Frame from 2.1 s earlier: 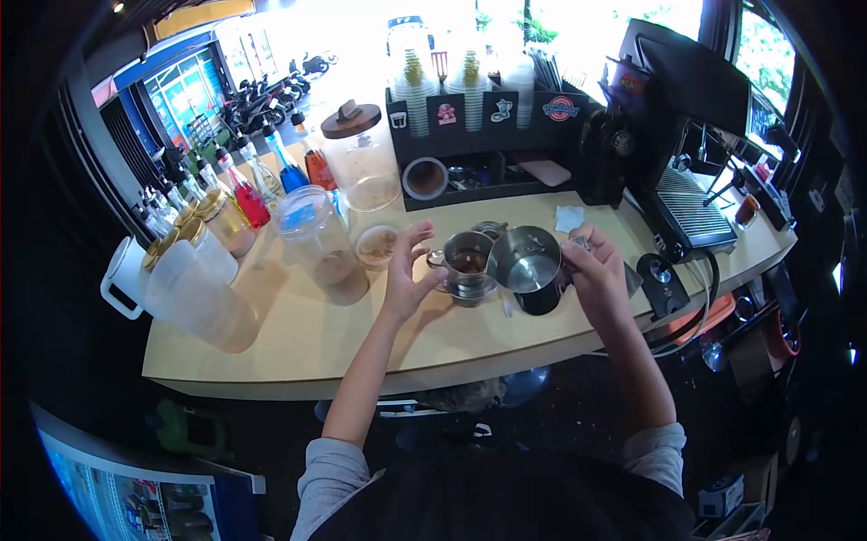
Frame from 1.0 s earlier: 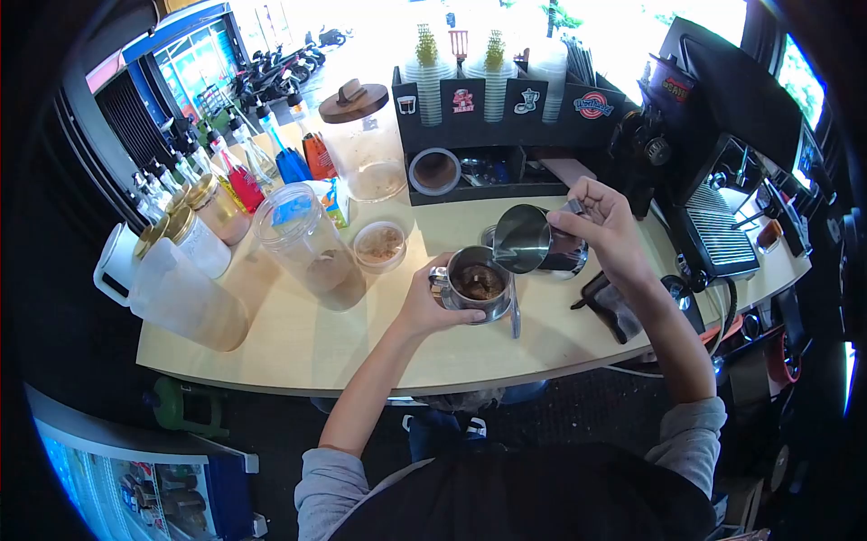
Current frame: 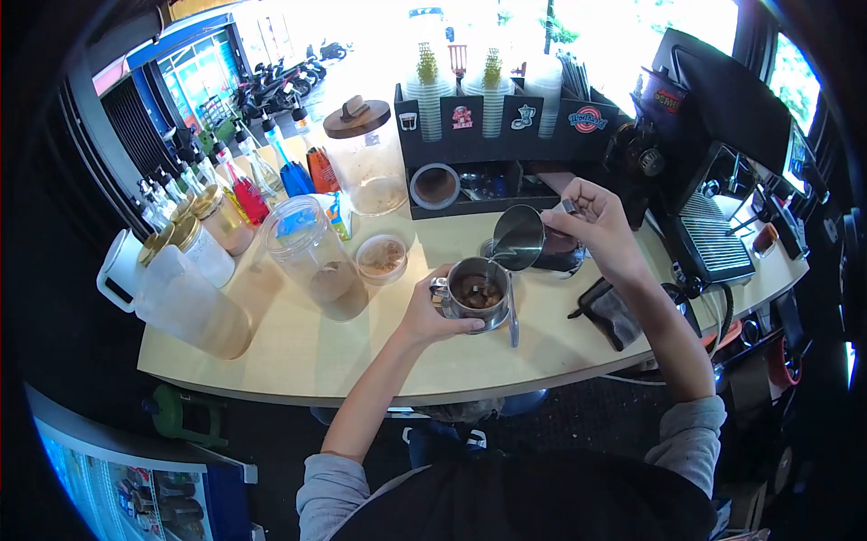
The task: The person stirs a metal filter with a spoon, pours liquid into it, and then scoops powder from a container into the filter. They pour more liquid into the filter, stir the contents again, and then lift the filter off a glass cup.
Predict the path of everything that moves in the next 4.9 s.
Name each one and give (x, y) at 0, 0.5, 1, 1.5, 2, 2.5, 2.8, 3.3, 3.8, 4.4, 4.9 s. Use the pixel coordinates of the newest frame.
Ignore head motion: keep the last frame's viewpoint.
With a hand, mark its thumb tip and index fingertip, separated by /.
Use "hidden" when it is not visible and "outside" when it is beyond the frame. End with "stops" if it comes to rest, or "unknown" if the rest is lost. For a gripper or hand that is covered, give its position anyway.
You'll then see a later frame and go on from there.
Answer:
metal coffee filter: (475, 291) (477, 291) (477, 290) (477, 290) (477, 290) (478, 292) (481, 292) (480, 271) (477, 280) (486, 280) (491, 276)
steel pitcher: (534, 239) (528, 234) (520, 228) (528, 232) (559, 261) (563, 267) (577, 267) stops
metal spoon: (513, 318) (513, 318) (513, 318) (513, 318) (513, 318) (513, 318) (513, 318) (520, 307) (556, 257) (519, 288) (522, 281)
left hand: (484, 323)/(476, 268) (482, 323)/(475, 268) (483, 323)/(474, 269) (483, 323)/(476, 269) (483, 323)/(475, 268) (466, 312)/(452, 253) (484, 315)/(472, 254) (483, 296)/(467, 230) (482, 305)/(462, 241) (487, 306)/(476, 243) (487, 308)/(488, 239)
right hand: (544, 211)/(563, 210) (537, 205)/(554, 204) (533, 200)/(552, 198) (544, 203)/(562, 201) (580, 240)/(590, 245) (586, 253)/(590, 257) (542, 310)/(527, 300) (529, 323)/(519, 315) (567, 282)/(565, 269) (540, 321)/(524, 298) (547, 309)/(532, 294)

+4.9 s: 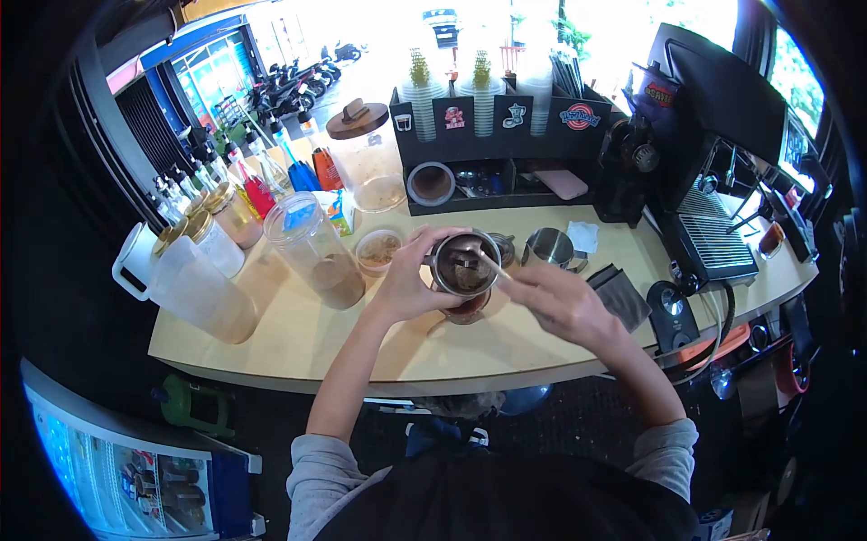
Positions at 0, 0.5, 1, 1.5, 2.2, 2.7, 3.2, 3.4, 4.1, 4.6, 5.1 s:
metal spoon: (496, 268) (501, 269) (510, 252) (497, 240) (495, 232) (487, 233) (500, 230) stops
right hand: (521, 296)/(502, 280) (522, 284)/(511, 272) (526, 229)/(509, 242) (509, 220)/(499, 230) (500, 208)/(492, 218) (489, 218)/(485, 223) (505, 208)/(499, 213) (503, 211)/(497, 219) (510, 202)/(502, 218) (503, 205)/(494, 217) (505, 207)/(499, 219)

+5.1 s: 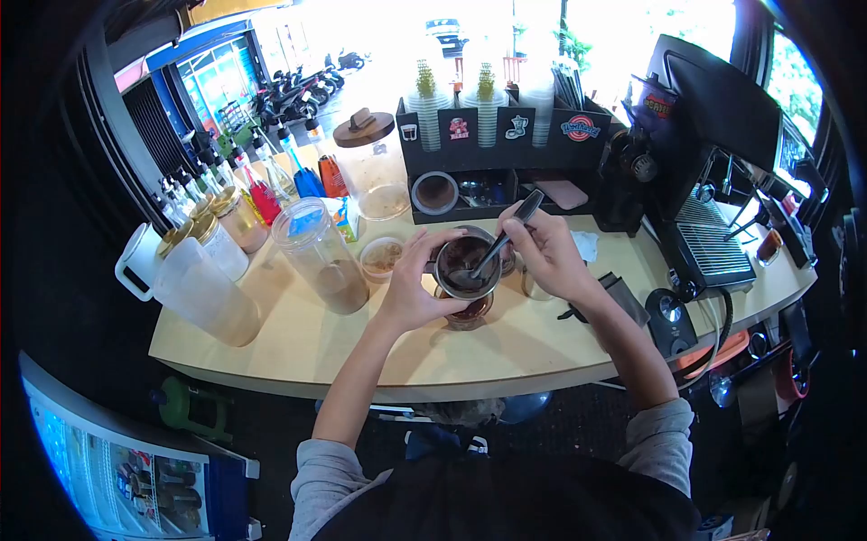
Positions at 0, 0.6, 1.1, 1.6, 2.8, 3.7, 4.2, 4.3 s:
metal spoon: (503, 239) (500, 235) (506, 240) (507, 238) (494, 277) (491, 292) (494, 289) (500, 276)
right hand: (508, 215)/(502, 226) (510, 215)/(503, 222) (513, 217)/(506, 226) (509, 219)/(503, 230) (509, 304)/(498, 283) (496, 318)/(492, 299) (504, 308)/(497, 295) (508, 308)/(502, 288)

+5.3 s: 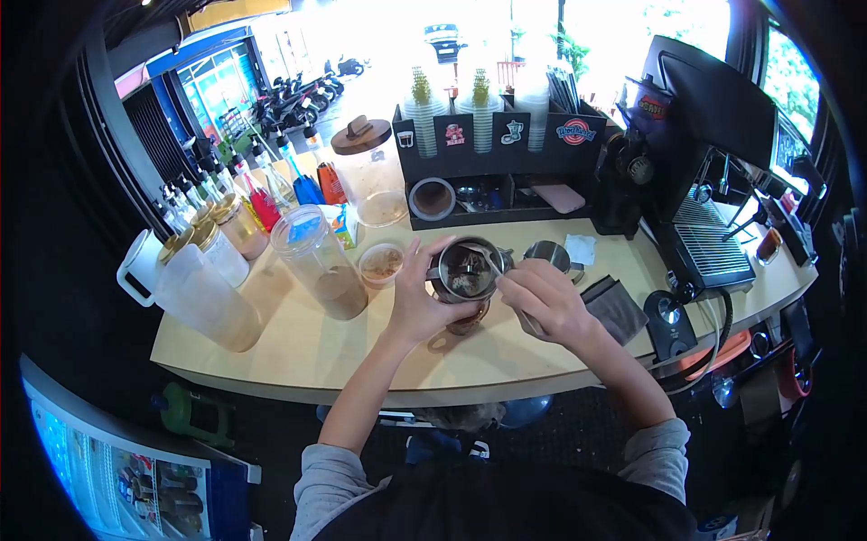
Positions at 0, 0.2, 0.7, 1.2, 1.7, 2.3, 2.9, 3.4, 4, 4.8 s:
metal spoon: (499, 275) (494, 280) (493, 286) (484, 288) (494, 289) (497, 283) (504, 278) (497, 262) (485, 255) (491, 250)
left hand: (475, 300)/(454, 238) (472, 299)/(453, 236) (468, 301)/(458, 235) (468, 299)/(452, 237) (467, 302)/(451, 237) (458, 304)/(456, 237) (459, 307)/(459, 240) stops
right hand: (505, 307)/(499, 286) (503, 308)/(499, 289) (505, 318)/(497, 297) (503, 318)/(492, 293) (504, 313)/(496, 291) (504, 292)/(495, 283) (508, 274)/(502, 277) (501, 251)/(491, 259) (483, 252)/(478, 256) (490, 244)/(486, 256)

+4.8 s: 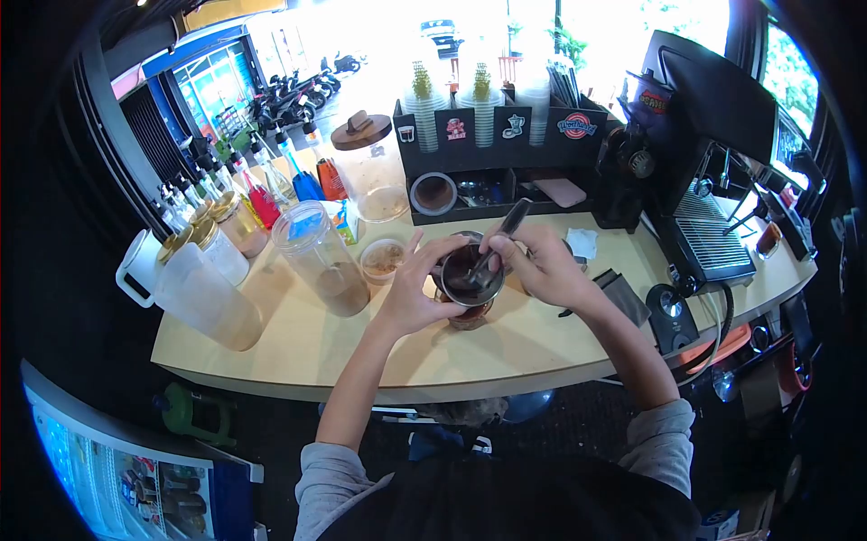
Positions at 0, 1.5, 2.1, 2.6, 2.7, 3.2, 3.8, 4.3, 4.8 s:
steel pitcher: (549, 253) (549, 253) (549, 253) (549, 253) (549, 263) (547, 259) (501, 228) (483, 230) (487, 225)
metal spoon: (496, 243) (495, 252) (477, 268) (441, 248) (437, 245) (418, 243) (415, 241) stops
left hand: (469, 305)/(464, 238) (470, 302)/(451, 248) (461, 287)/(451, 247) (447, 246)/(450, 240) (442, 243)/(445, 236) (426, 242)/(429, 231) (421, 239)/(423, 227) (422, 241)/(424, 230) (414, 241)/(417, 226)
right hand: (495, 238)/(491, 250) (498, 253)/(495, 249) (468, 275)/(471, 262) (577, 250)/(580, 240) (577, 260)/(576, 258) (572, 243)/(575, 253) (522, 207)/(537, 209) (497, 214)/(516, 209) (499, 205)/(520, 202)

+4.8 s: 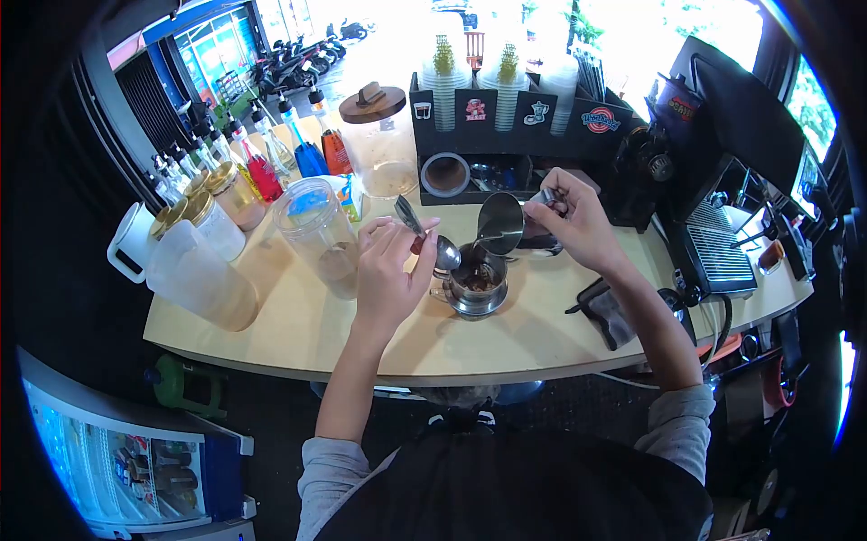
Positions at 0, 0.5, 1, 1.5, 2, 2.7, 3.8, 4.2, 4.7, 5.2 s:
steel pitcher: (515, 226) (527, 219) (537, 222) (533, 222) (542, 220) (562, 245) (571, 247) stops
metal spoon: (427, 235) (426, 238) (431, 239) (432, 239) (432, 242) (438, 246) (519, 259) (495, 267) stops
left hand: (432, 234)/(437, 219) (431, 237)/(436, 222) (436, 236)/(441, 223) (437, 238)/(440, 224) (437, 239)/(440, 227) (442, 244)/(448, 235) (483, 257)/(483, 226) (493, 298)/(464, 243) stops
right hand: (525, 202)/(547, 201) (539, 196)/(560, 199) (551, 200)/(572, 202) (548, 197)/(568, 202) (557, 196)/(576, 200) (583, 222)/(591, 227) (505, 262)/(498, 244) (507, 279)/(503, 264) (509, 289)/(507, 279) (510, 296)/(510, 285)

